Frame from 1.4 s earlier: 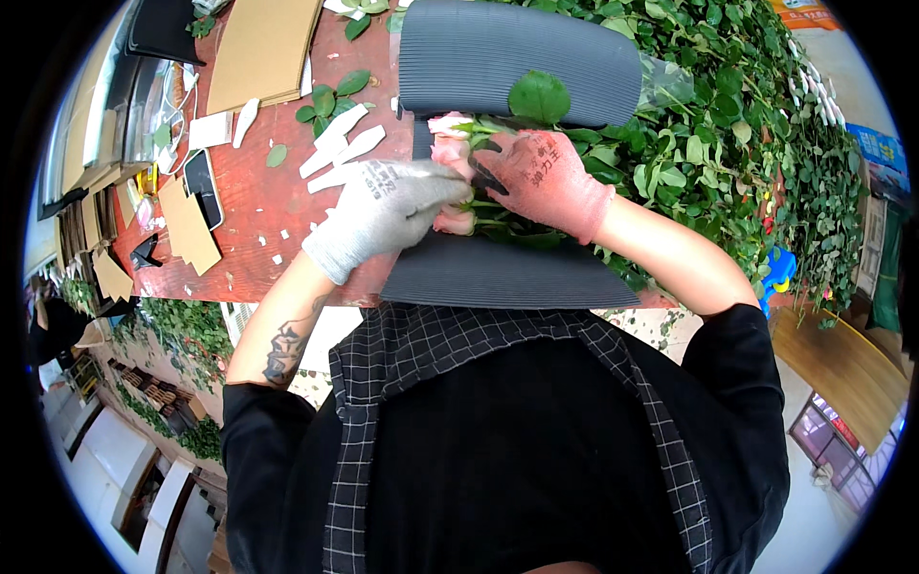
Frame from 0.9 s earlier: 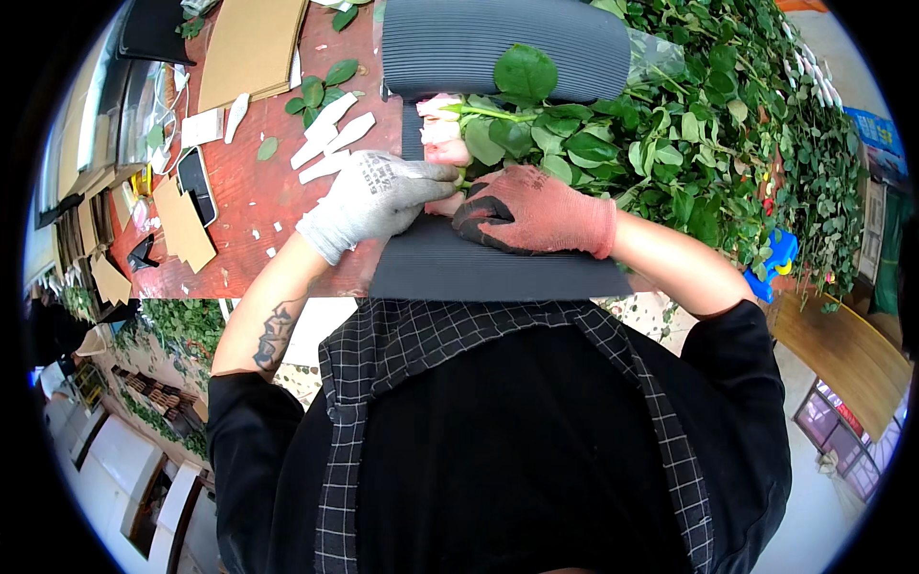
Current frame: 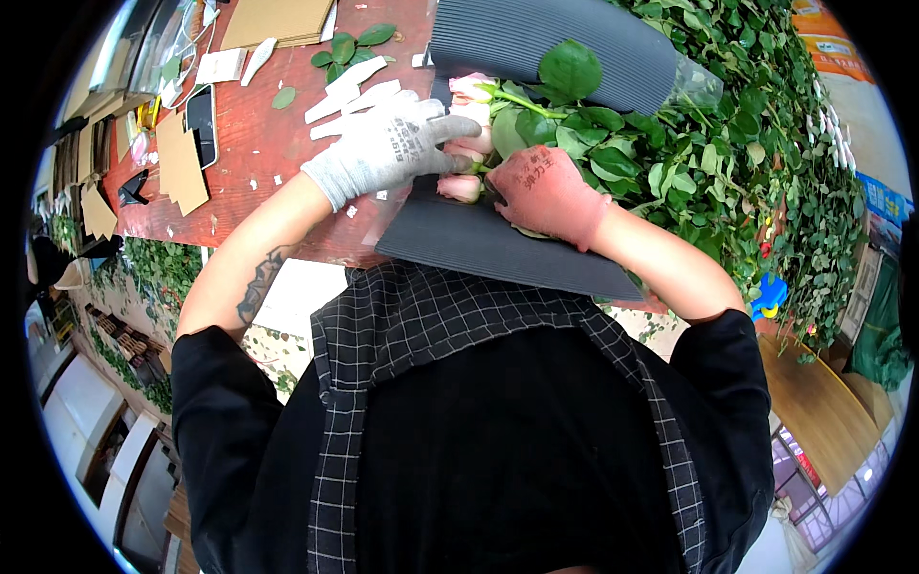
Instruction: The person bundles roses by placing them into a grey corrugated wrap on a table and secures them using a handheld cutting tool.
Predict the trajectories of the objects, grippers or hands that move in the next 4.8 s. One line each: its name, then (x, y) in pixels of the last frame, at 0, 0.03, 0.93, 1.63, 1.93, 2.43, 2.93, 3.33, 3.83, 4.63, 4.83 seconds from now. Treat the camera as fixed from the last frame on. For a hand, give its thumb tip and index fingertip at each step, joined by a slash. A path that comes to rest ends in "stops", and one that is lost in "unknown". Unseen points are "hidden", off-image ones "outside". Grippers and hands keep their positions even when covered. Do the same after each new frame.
bunch of pink roses: (528, 143) (528, 143) (527, 143) (531, 140) (534, 133) (537, 129) (534, 147) (533, 147) (536, 150) (535, 162) (531, 167)
left hand: (436, 162)/(462, 149) (433, 161)/(460, 151) (428, 207)/(461, 207) (429, 199)/(469, 187) (433, 202)/(472, 191) (442, 194)/(462, 187) (441, 180)/(472, 155) (447, 176)/(479, 152) (453, 180)/(482, 146) (454, 163)/(481, 125) (405, 153)/(480, 126)
right hand: (501, 205)/(506, 191) (500, 205)/(505, 190) (499, 178)/(500, 168) (507, 162)/(512, 139) (509, 148)/(507, 140) (516, 145)/(515, 140) (508, 141)/(508, 127) (503, 128)/(505, 114) (510, 131)/(505, 107) (512, 107)/(512, 99) (513, 112)/(508, 100)

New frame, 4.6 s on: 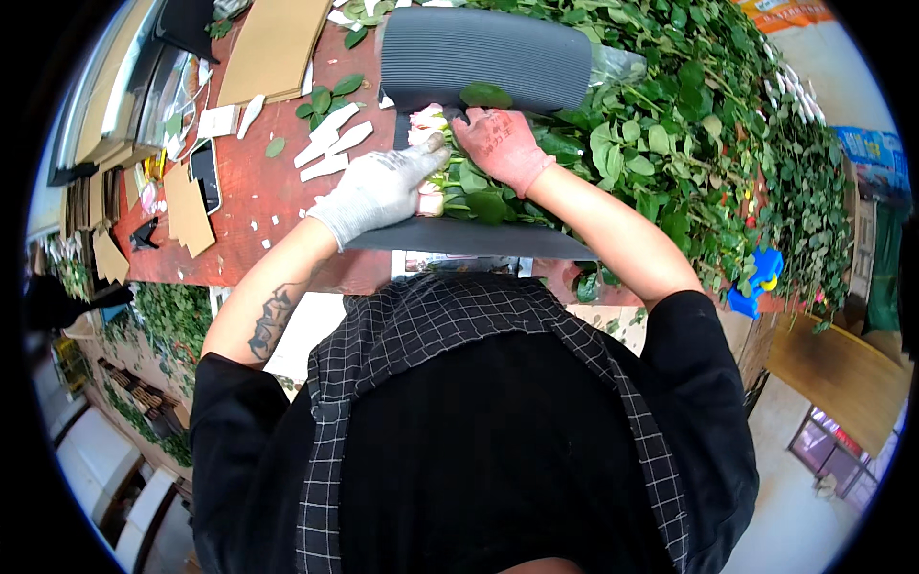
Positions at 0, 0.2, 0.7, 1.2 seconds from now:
grey corrugated wrap: (485, 79) (485, 79) (485, 79) (487, 58)
left hand: (423, 187)/(443, 151) (381, 184)/(441, 151) (386, 195)/(438, 160) (335, 119)/(345, 82)
right hand: (468, 131)/(468, 124) (468, 134)/(463, 124) (543, 55)/(544, 23) outside

